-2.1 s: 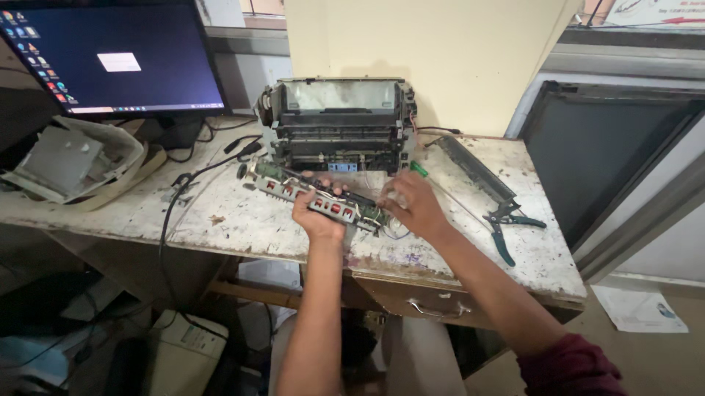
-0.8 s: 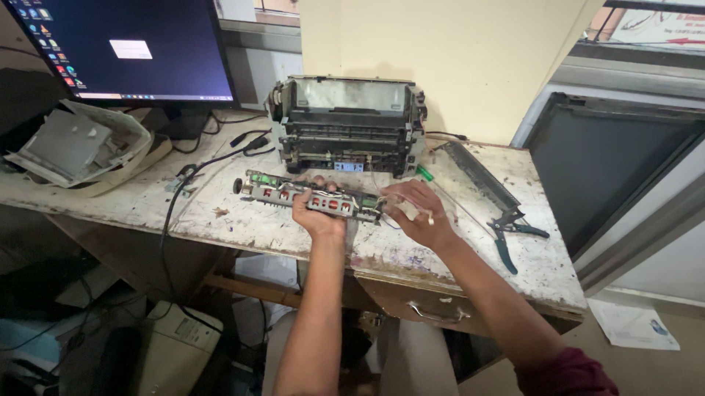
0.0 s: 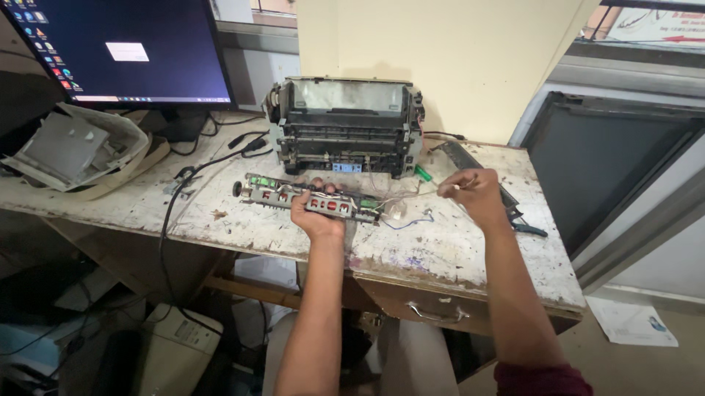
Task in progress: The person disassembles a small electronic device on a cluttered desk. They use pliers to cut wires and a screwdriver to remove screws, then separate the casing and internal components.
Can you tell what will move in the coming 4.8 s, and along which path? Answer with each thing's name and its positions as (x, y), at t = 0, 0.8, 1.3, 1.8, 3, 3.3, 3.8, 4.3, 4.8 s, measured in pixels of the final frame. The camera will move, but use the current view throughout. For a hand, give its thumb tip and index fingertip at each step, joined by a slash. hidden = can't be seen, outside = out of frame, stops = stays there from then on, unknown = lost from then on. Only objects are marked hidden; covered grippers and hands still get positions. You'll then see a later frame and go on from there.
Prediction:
right hand: (442, 188)/(442, 187) (427, 191)/(434, 191) (448, 204)/(445, 190) (430, 185)/(432, 178) (392, 206)/(379, 203) (392, 201)/(382, 189) (389, 205)/(386, 195) (377, 220)/(380, 213) (381, 219)/(378, 222)

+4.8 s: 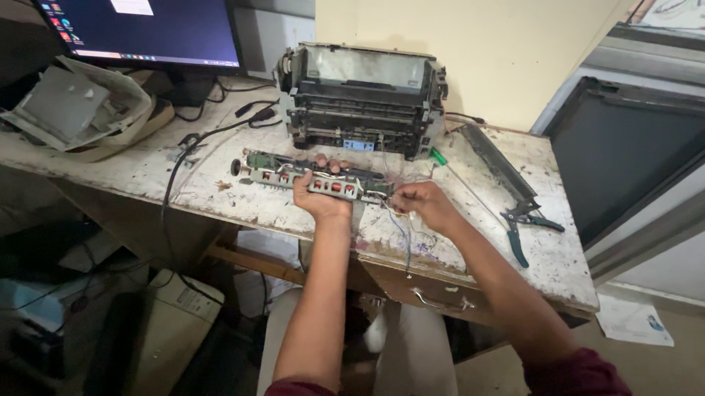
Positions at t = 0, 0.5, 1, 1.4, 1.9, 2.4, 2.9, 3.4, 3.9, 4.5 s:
printer fuser assembly frame: (315, 180) (316, 182) (311, 181) (314, 181) (316, 179) (313, 179) (313, 175) (338, 175) (334, 171) (349, 174)
left hand: (307, 173)/(307, 159) (303, 174)/(302, 162) (302, 174)/(298, 163) (307, 175)/(301, 164) (314, 175)/(309, 161) (315, 176)/(304, 161) (322, 175)/(310, 155) (339, 183)/(343, 153) (334, 177)/(335, 151) (346, 183)/(355, 154)
right hand: (395, 201)/(391, 204) (403, 194)/(396, 183) (395, 209)/(386, 201) (398, 198)/(389, 185) (399, 205)/(388, 201) (388, 202)/(385, 193) (389, 209)/(380, 209) (418, 175)/(416, 172) (409, 188)/(406, 176) (405, 204)/(412, 197)

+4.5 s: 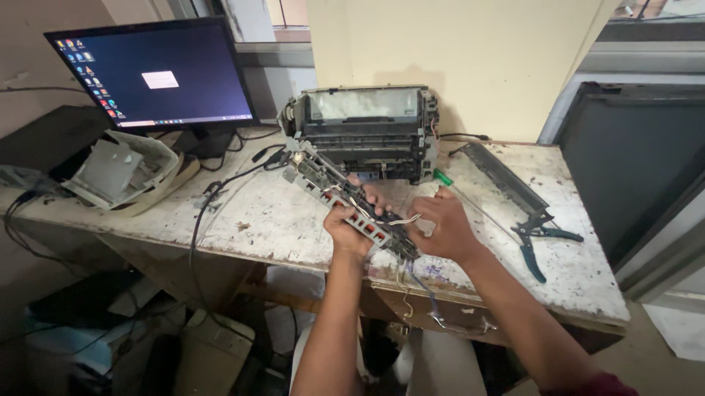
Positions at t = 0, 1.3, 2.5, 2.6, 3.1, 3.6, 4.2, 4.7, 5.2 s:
printer fuser assembly frame: (350, 204) (335, 194) (333, 201) (331, 201) (336, 205) (342, 199) (348, 204) (349, 199) (356, 209)
left hand: (348, 211)/(355, 185) (341, 197)/(349, 181) (326, 194)/(339, 184) (324, 195)/(338, 184) (326, 194)/(342, 183) (316, 198)/(349, 180) (312, 198)/(354, 178) (318, 192)/(362, 171) (318, 191)/(367, 169)
right hand: (407, 227)/(413, 220) (376, 236)/(381, 231) (374, 233)/(368, 218) (370, 234)/(365, 218) (378, 212)/(376, 205) (351, 202)/(355, 193) (346, 188)/(349, 185) (350, 187)/(352, 191) (357, 192)/(356, 185)

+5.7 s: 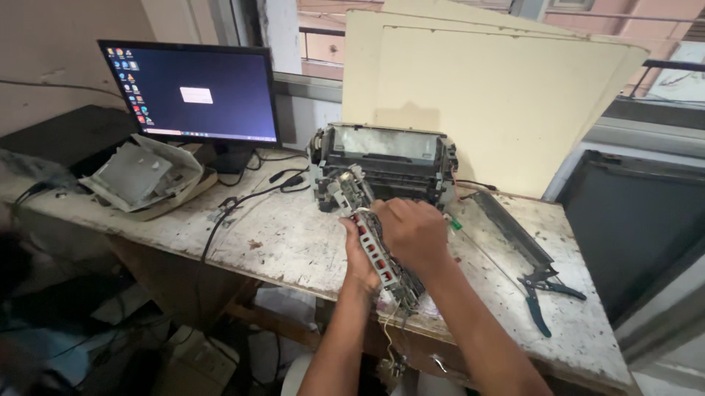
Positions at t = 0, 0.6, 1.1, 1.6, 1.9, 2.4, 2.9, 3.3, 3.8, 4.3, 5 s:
printer fuser assembly frame: (373, 240) (383, 217) (409, 205) (410, 199) (409, 202) (414, 208) (411, 208) (425, 230) (462, 247) (375, 268) (382, 264)
gray fuser heater sleeve with wires: hidden hidden (407, 197) (408, 193) (412, 196) (417, 201) (415, 200) (436, 224) (472, 249) (380, 272) (384, 268)
left hand: (339, 220)/(379, 211) (376, 204)/(396, 204) (429, 215)/(410, 197) (425, 213)/(412, 198) (428, 218)/(415, 201) (438, 220)/(419, 203) (434, 220)/(418, 202) (460, 247)/(438, 217) (485, 275)/(474, 232) (409, 292)/(394, 252) (406, 280)/(400, 256)
right hand: (380, 215)/(378, 210) (402, 227)/(401, 219) (422, 238)/(424, 224) (434, 235)/(434, 226) (439, 233)/(445, 221) (441, 227)/(440, 219) (465, 220)/(468, 219) (533, 210)/(531, 215) (553, 232)/(553, 235) (448, 266)/(447, 257) (459, 258)/(446, 246)

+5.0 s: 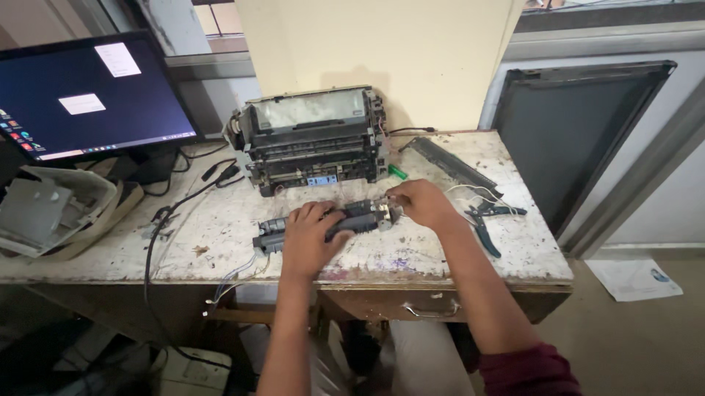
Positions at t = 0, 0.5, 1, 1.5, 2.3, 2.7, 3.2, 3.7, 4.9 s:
printer fuser assembly frame: (325, 227) (323, 226) (319, 224) (321, 227) (321, 225) (316, 229) stops
gray fuser heater sleeve with wires: (331, 230) (329, 228) (325, 223) (325, 226) (325, 223) (319, 224) (312, 218) stops
red pressure roller: hidden hidden (351, 226) (355, 229) (343, 228) (332, 231) (313, 227) stops
left hand: (352, 236)/(341, 214) (347, 230)/(335, 215) (344, 225)/(332, 210) (345, 228)/(333, 213) (344, 226)/(335, 214) (341, 227)/(334, 211) (257, 251)/(241, 246) (258, 246)/(251, 251) (252, 249)/(250, 251)
right hand: (404, 201)/(389, 193) (401, 205)/(392, 198) (399, 223)/(391, 203) (402, 205)/(400, 198) (395, 196)/(394, 185) (369, 219)/(371, 195) (369, 211)/(378, 179) (386, 190)/(388, 197) (378, 185)/(377, 183)

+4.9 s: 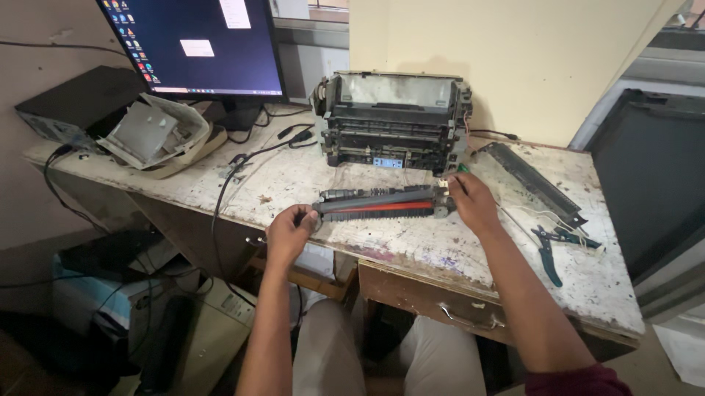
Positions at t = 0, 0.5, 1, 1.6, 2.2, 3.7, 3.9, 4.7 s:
gray fuser heater sleeve with wires: (381, 200) (379, 193) (379, 175) (384, 187) stops
left hand: (314, 214)/(311, 216) (314, 198)/(313, 200) (318, 180)/(320, 183) (329, 208)/(325, 201) (341, 223)/(327, 194) stops
right hand: (450, 181)/(449, 179) (454, 181)/(455, 181) (442, 183)/(457, 171) (461, 211)/(460, 202) (467, 231)/(466, 213) (460, 222)/(465, 202) (459, 220)/(463, 208) (452, 214)/(459, 194)

